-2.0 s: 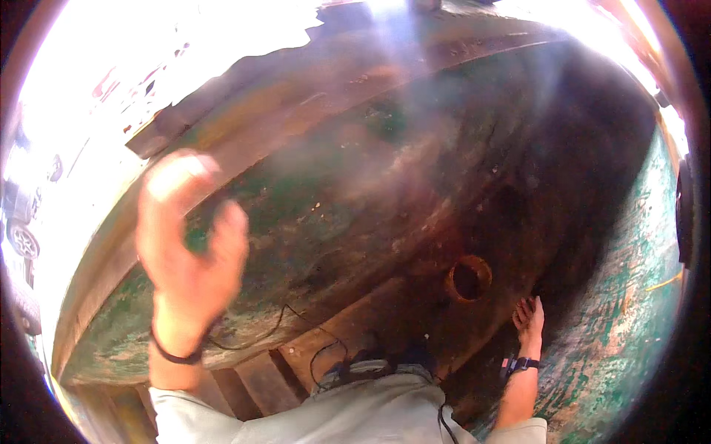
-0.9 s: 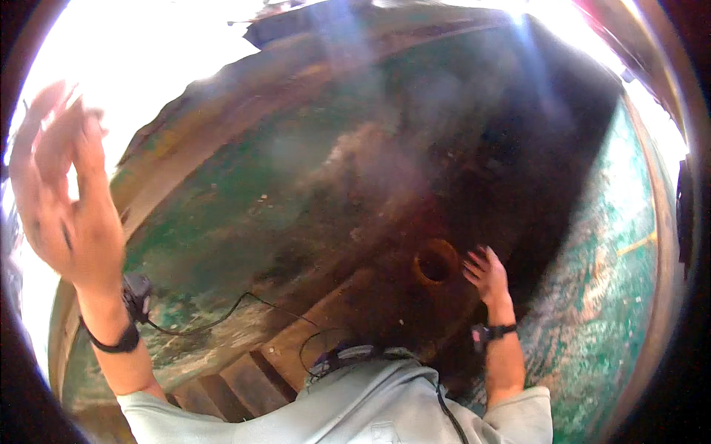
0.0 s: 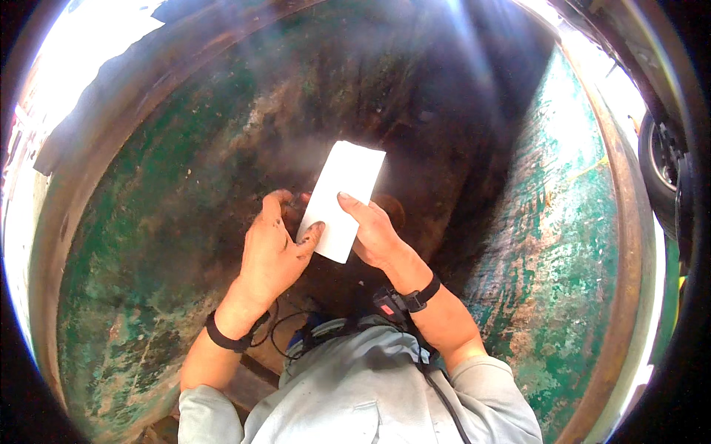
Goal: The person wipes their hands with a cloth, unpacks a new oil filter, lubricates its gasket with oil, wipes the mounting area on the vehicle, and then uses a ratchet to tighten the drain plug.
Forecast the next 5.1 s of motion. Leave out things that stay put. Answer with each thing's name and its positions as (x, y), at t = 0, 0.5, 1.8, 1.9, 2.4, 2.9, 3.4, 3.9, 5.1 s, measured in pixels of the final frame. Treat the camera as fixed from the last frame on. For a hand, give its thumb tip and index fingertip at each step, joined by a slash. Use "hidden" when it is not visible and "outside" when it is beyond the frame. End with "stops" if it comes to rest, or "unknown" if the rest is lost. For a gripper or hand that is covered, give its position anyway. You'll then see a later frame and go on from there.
white paper towel: (342, 200) (341, 202) (229, 192) (231, 187) (351, 224) (305, 159) (370, 215) (329, 213) (388, 210)
left hand: (315, 226)/(287, 194) (299, 239)/(285, 211) (222, 176)/(217, 180) (222, 175)/(223, 172) (342, 242)/(341, 222) (293, 161)/(301, 143) (351, 235)/(361, 205) (313, 180)/(326, 191) (316, 173)/(343, 188)
right hand: (341, 192)/(318, 188) (346, 200)/(336, 192) (447, 179)/(403, 160) (447, 168)/(392, 150) (413, 181)/(352, 157) (478, 162)/(391, 141) (427, 183)/(357, 167) (436, 200)/(345, 188) (394, 204)/(380, 203)

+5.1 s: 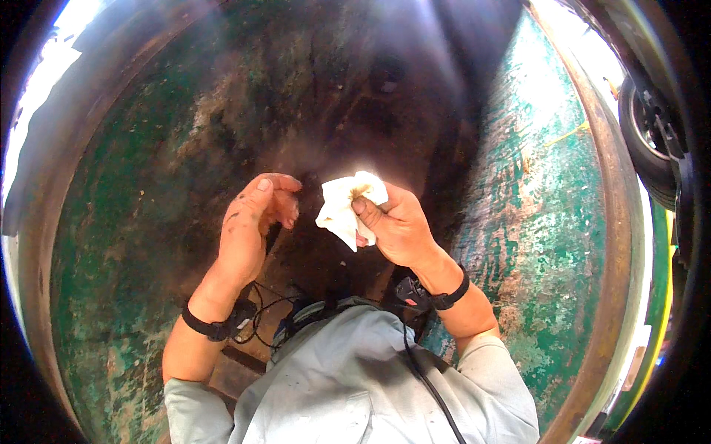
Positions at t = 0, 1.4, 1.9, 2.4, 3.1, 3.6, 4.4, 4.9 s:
white paper towel: (349, 205) (318, 196) (347, 235) (342, 239) (327, 225) (351, 237) (354, 201) (343, 227)
left hand: (262, 177)/(297, 186) (286, 202)/(282, 181) (327, 239)/(332, 212) (340, 239)/(347, 236) (320, 218)/(324, 205) (326, 211)/(349, 220) (327, 242)/(321, 208) (324, 214)/(324, 198)
right hand: (354, 199)/(339, 199) (403, 178)/(333, 191) (451, 230)/(341, 175) (371, 230)/(327, 201) (347, 227)/(339, 178) (349, 228)/(347, 202) (352, 204)/(347, 201) (327, 243)/(349, 233)

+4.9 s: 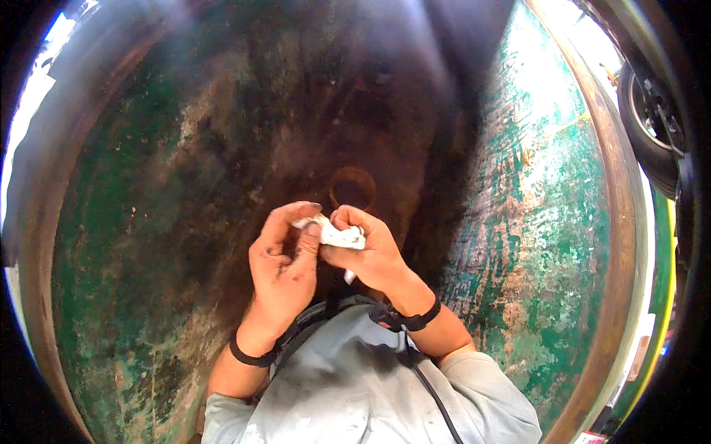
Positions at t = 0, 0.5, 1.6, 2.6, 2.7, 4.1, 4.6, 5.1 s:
white paper towel: (337, 235) (325, 215) (201, 166) (338, 251) (345, 258) (300, 247) (335, 275) (328, 281)
left hand: (315, 224)/(314, 207) (271, 207)/(264, 186) (160, 161)/(186, 155) (361, 270)/(352, 229) (361, 270)/(352, 232) (289, 206)/(313, 216) (337, 266)/(347, 240) (335, 248)/(346, 249)
right hand: (321, 251)/(344, 240) (352, 213)/(355, 201) (428, 220)/(316, 219) (343, 289)/(322, 238) (343, 289)/(321, 240) (368, 292)/(332, 286) (369, 292)/(342, 285) (356, 297)/(321, 298)

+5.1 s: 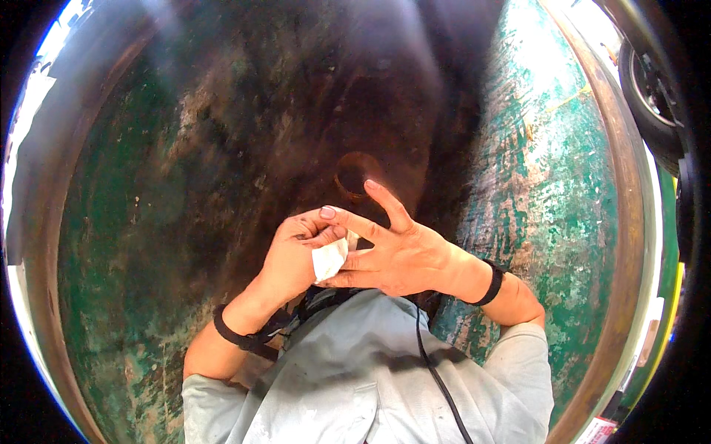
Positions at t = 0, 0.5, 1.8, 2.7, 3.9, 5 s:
white paper towel: (331, 256) (318, 211) (356, 188) (395, 175) (438, 185) (357, 194)
left hand: (336, 223)/(347, 224) (320, 198)/(330, 203) (314, 178)/(351, 153) (349, 272)/(340, 146) (347, 243)/(359, 171) (293, 188)/(327, 161)
right hand: (360, 273)/(324, 274) (359, 278)/(327, 271) (344, 199)/(356, 177) (397, 177)/(384, 165) (437, 156)/(397, 158) (366, 196)/(366, 174)

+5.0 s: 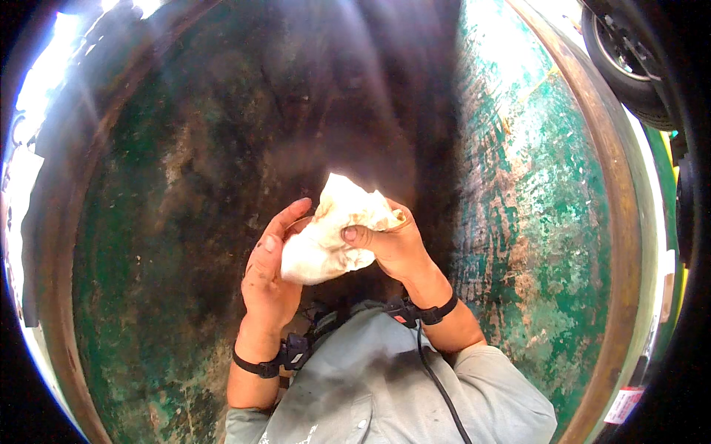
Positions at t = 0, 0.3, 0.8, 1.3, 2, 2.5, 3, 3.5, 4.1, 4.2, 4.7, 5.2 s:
white paper towel: (337, 230) (320, 230) (333, 221) (329, 238) (327, 241) (321, 241) (314, 238) (351, 240) (341, 245) (336, 244) (324, 250) (373, 180)
left hand: (274, 237)/(305, 203) (310, 239)/(290, 204) (344, 262)/(314, 213) (323, 243)/(305, 209) (283, 236)/(286, 204) (304, 262)/(273, 207) (317, 230)/(301, 198) (354, 278)/(329, 207) (337, 261)/(326, 218) (333, 262)/(323, 219) (314, 236)/(319, 220) (357, 181)/(356, 168)
right hand: (346, 230)/(344, 208) (360, 214)/(373, 184) (349, 231)/(345, 215) (355, 235)/(357, 229) (342, 246)/(356, 183) (341, 245)/(338, 217) (339, 269)/(311, 226) (338, 234)/(347, 234) (338, 245)/(329, 234) (338, 247)/(325, 234) (321, 248)/(317, 223) (371, 171)/(365, 163)

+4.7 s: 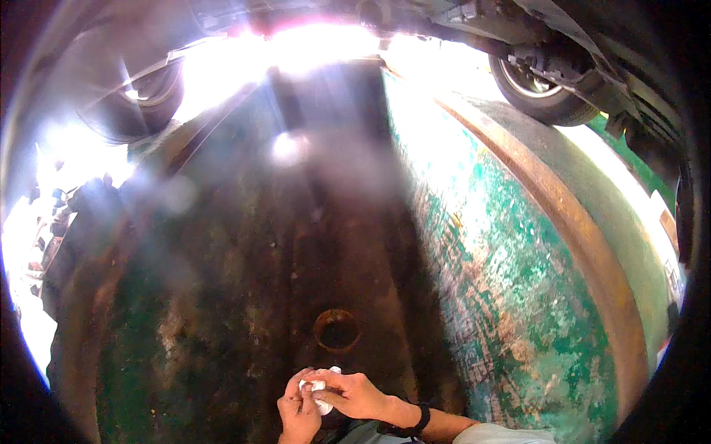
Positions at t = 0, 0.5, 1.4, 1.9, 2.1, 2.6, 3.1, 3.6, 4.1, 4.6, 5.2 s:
white paper towel: (321, 393) (348, 325) (305, 387) outside outside outside outside (371, 419) outside outside hidden
red and white oil filter box: hidden hidden hidden hidden hidden hidden hidden hidden hidden (447, 416) (399, 438)
left hand: (309, 383)/(310, 369) (334, 331)/(331, 318) (295, 386)/(279, 370) outside/(215, 441) outside outside (248, 411)/(271, 390) (380, 401)/(389, 381) (436, 426)/(445, 407) outside/(448, 410) outside/(398, 424)
right hand: (317, 392)/(309, 373) (344, 319)/(337, 312) (300, 382)/(297, 381) outside outside outside (270, 440)/(262, 424) (547, 417)/(563, 390) unknown

